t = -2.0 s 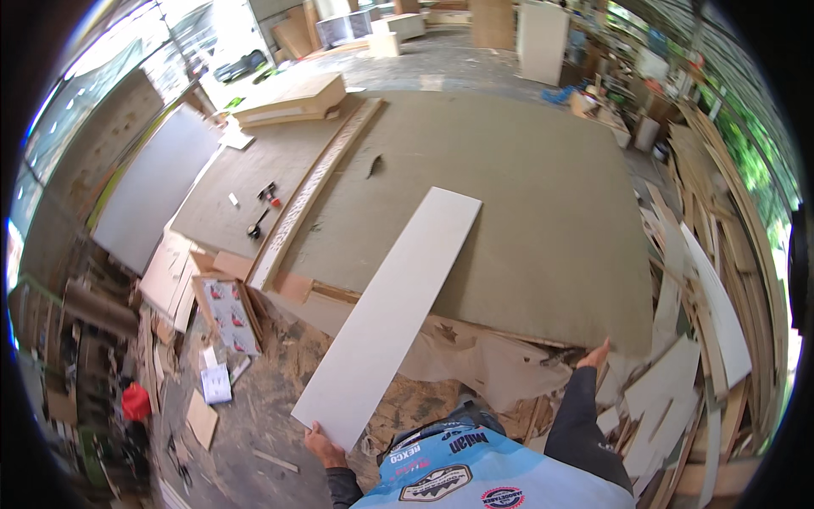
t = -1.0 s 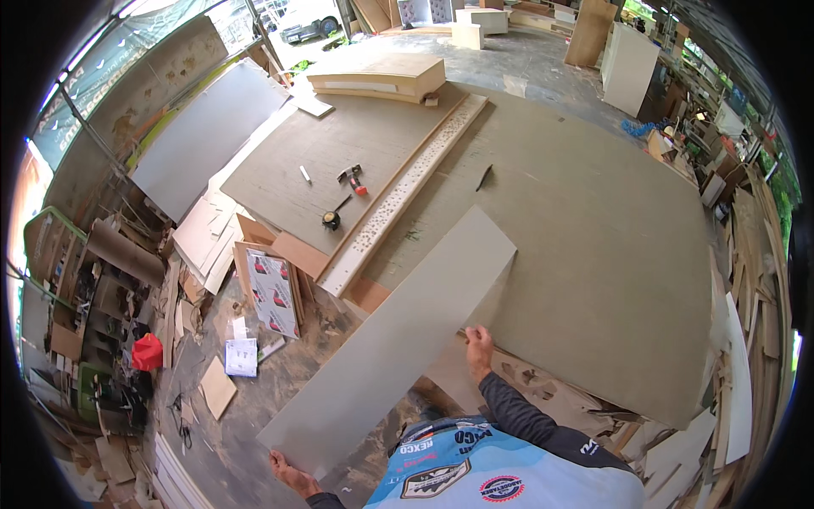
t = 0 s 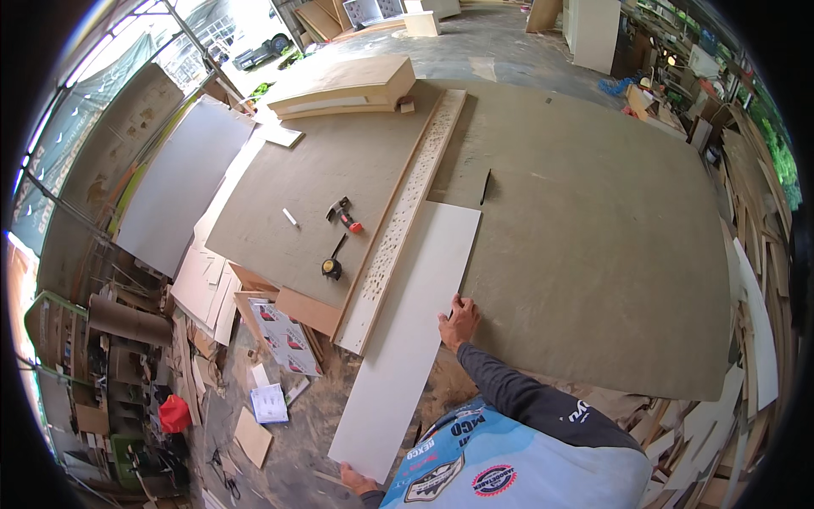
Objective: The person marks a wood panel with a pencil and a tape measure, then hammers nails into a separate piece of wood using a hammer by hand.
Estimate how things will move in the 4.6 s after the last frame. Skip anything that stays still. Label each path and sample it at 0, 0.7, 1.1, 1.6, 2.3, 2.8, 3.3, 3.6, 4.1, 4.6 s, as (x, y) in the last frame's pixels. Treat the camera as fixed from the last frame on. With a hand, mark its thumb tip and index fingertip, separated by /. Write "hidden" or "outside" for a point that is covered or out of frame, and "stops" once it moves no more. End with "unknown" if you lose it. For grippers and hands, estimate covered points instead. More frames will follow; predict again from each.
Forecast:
long white laminated panel: (412, 328) (415, 315) (419, 297) (421, 291) (433, 255) (435, 251) (447, 222) (437, 221) (452, 209) (464, 179)
left hand: (343, 461)/(350, 452) (353, 453)/(352, 454) (360, 438)/(356, 437) (370, 440)/(372, 439) (387, 390)/(389, 390) (390, 385)/(393, 384) (413, 335)/(412, 332) (408, 351)/(402, 324) (410, 332)/(413, 303) (428, 289)/(428, 262)
right hand: (442, 317)/(456, 298) (443, 303)/(458, 284) (450, 280)/(464, 262) (439, 327)/(453, 305) (453, 274)/(465, 259) (438, 324)/(444, 314) (447, 280)/(458, 266) (441, 326)/(448, 309) (439, 319)/(447, 308) (479, 278)/(483, 271)

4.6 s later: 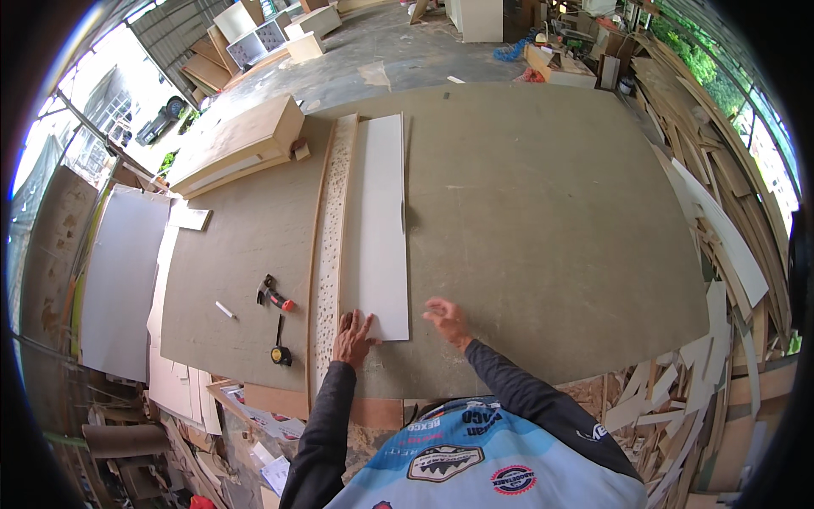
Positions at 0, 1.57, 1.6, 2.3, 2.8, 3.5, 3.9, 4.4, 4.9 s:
long white laminated panel: (378, 219) (379, 152) (379, 150) (379, 131) (379, 131) (379, 131) (379, 131) (381, 132) (375, 121)
thin wood offcut strip: hidden (401, 162) (401, 162) (403, 167) (415, 164) (545, 184) hidden hidden hidden
left hand: (379, 341)/(369, 314) (376, 238)/(367, 216) (376, 238)/(367, 216) (399, 173)/(389, 168) (418, 172)/(414, 176) (517, 261)/(514, 258) (410, 192)/(411, 192) (394, 172)/(379, 173) (394, 163)/(385, 152)
right hand: (425, 316)/(427, 306) (490, 307)/(498, 296) (490, 307)/(498, 296) (488, 318)/(499, 301) (485, 316)/(497, 302) (557, 322)/(553, 316) (651, 280)/(668, 276) (503, 285)/(521, 270) (499, 286)/(520, 270)

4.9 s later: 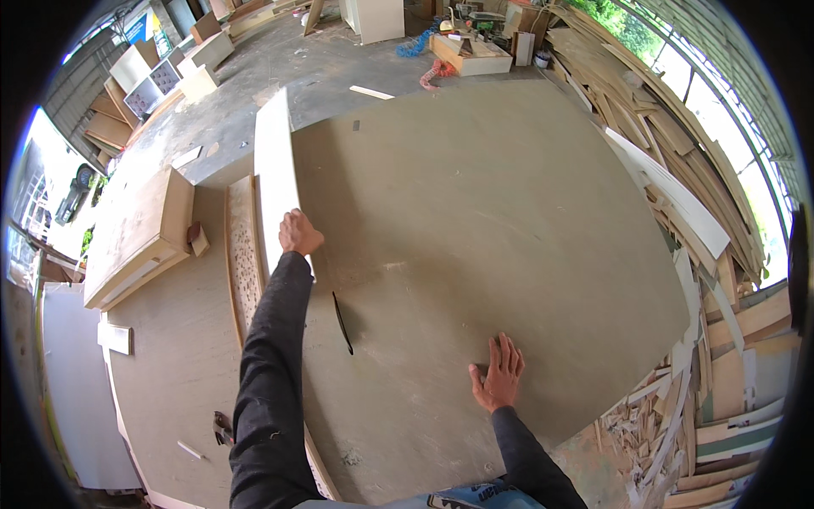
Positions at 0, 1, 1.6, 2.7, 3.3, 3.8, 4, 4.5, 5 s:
long white laminated panel: (277, 178) (431, 228) (532, 340) (561, 334) (568, 337) (566, 321) (561, 315) (549, 318) (531, 416)
left hand: (312, 233)/(298, 219) (405, 433)/(403, 393) (534, 426)/(532, 403) (523, 457)/(524, 453) (537, 453)/(536, 449) (501, 457)/(500, 451) (494, 465)/(494, 460) (503, 450)/(505, 446) (462, 476)/(466, 461)
right hand: (475, 366)/(495, 341) (496, 362)/(494, 338) (641, 335)/(652, 337) (574, 419)/(567, 418) (585, 412)/(579, 404) (641, 371)/(637, 366) (657, 361)/(648, 363) (647, 372)/(634, 375) (640, 342)/(632, 338)

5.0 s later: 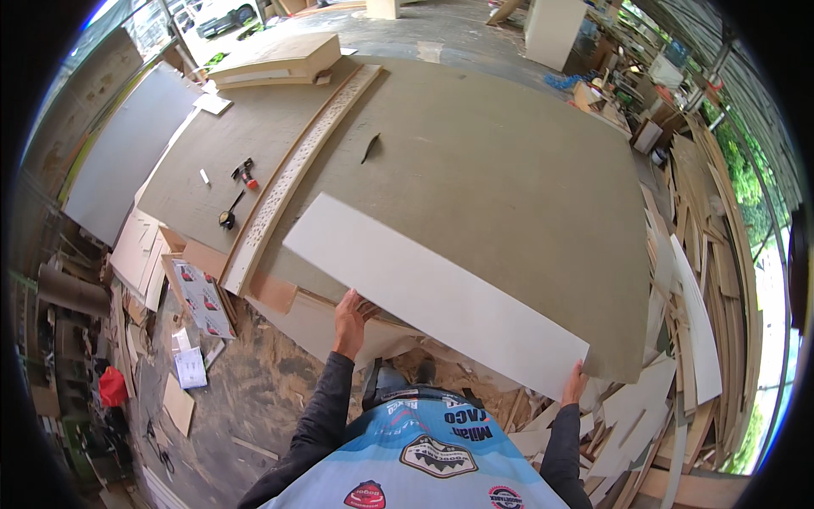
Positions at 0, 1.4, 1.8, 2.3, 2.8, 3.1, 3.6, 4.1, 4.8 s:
long white laminated panel: (439, 295) (430, 280) (460, 285) stops
long T-shaped wooden saw fence: (293, 171) (293, 171) (293, 171) (291, 171) (300, 168) (305, 166) (302, 170) (298, 169) (240, 155)
left hand: (353, 292)/(366, 291) (339, 296)/(332, 274) (365, 297)/(361, 279) (267, 269)/(248, 253) (280, 269)/(261, 236) (279, 266)/(262, 236) (278, 265)/(262, 234) (278, 266)/(261, 236) (253, 199)/(253, 207)
right hand: (579, 360)/(575, 361) (424, 320)/(436, 275) (460, 295)/(472, 282) (453, 290)/(463, 280) (310, 302)/(322, 310) (316, 303)/(327, 317) (313, 303)/(328, 317) (307, 301)/(322, 313) (207, 253)/(221, 260)

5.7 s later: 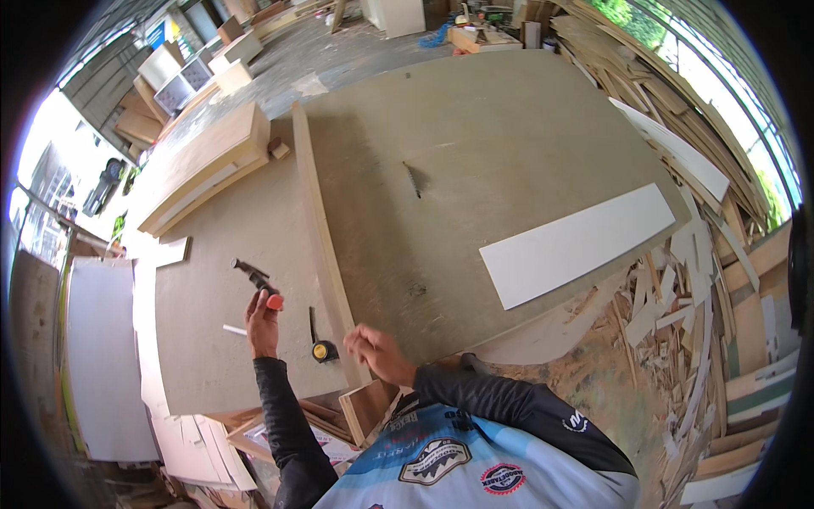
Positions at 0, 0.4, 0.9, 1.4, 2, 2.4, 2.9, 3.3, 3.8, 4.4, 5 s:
long T-shaped wooden saw fence: (322, 242) (322, 242) (328, 256) (322, 266) (324, 264) (322, 262) (319, 264) (321, 263) (316, 259) (323, 276) (308, 285)
claw hammer with red and black handle: (261, 282) (337, 287) (379, 282) (414, 344) (391, 341) (385, 344) (398, 338) (390, 336) (396, 283) (375, 273) (345, 279)
left hand: (262, 295)/(267, 287) (348, 328)/(318, 301) (370, 347)/(344, 323) (344, 336)/(351, 333) (345, 332)/(354, 343) (343, 332)/(352, 343) (337, 333)/(346, 344) (347, 337)/(346, 337) (350, 376)/(346, 364) (361, 422)/(350, 403) (355, 429)/(347, 412)
right hand: (350, 338)/(348, 345) (341, 302)/(338, 308) (373, 290)/(377, 296) (408, 347)/(405, 358) (385, 346)/(390, 349) (378, 348)/(376, 353) (388, 341)/(388, 349) (381, 343)/(387, 348) (390, 280)/(390, 287) (369, 271)/(368, 279) (342, 279)/(344, 290)

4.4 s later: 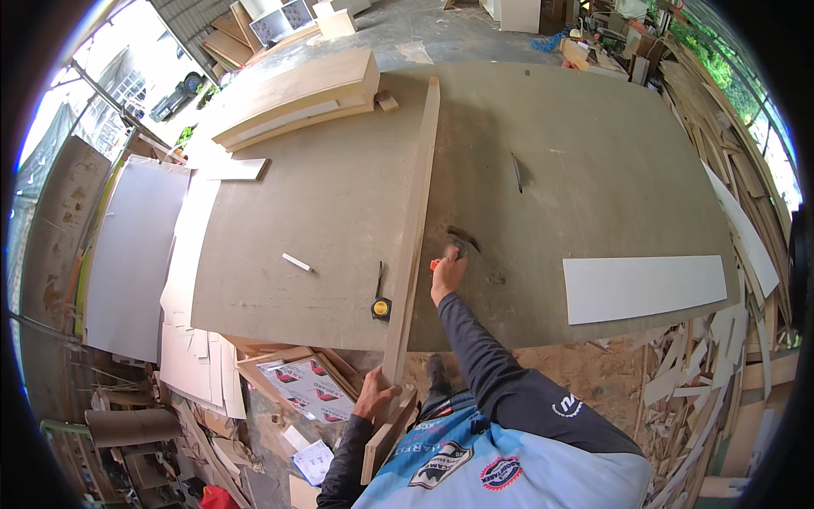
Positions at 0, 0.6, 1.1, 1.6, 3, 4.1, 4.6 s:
long T-shaped wooden saw fence: (413, 235) (393, 240) (408, 249) (403, 266) (443, 222) (444, 216) (444, 216)
claw hammer with red and black handle: (454, 249) (422, 246) (468, 231) (457, 206) (534, 280) stops
black and yellow tape measure: (382, 309) (382, 309) (382, 309) (382, 309) (382, 309) (379, 304) (429, 296)
left hand: (400, 389)/(393, 368) (390, 395)/(386, 376) (385, 426)/(382, 406) (386, 449)/(379, 431) (469, 336)/(446, 306) (386, 312)/(362, 293) (431, 312)/(420, 293)
right hand: (454, 245)/(448, 253) (423, 245)/(420, 256) (471, 222)/(464, 229) (455, 201)/(446, 209) (535, 285)/(534, 294) (523, 301)/(537, 292) (477, 327)/(488, 288)

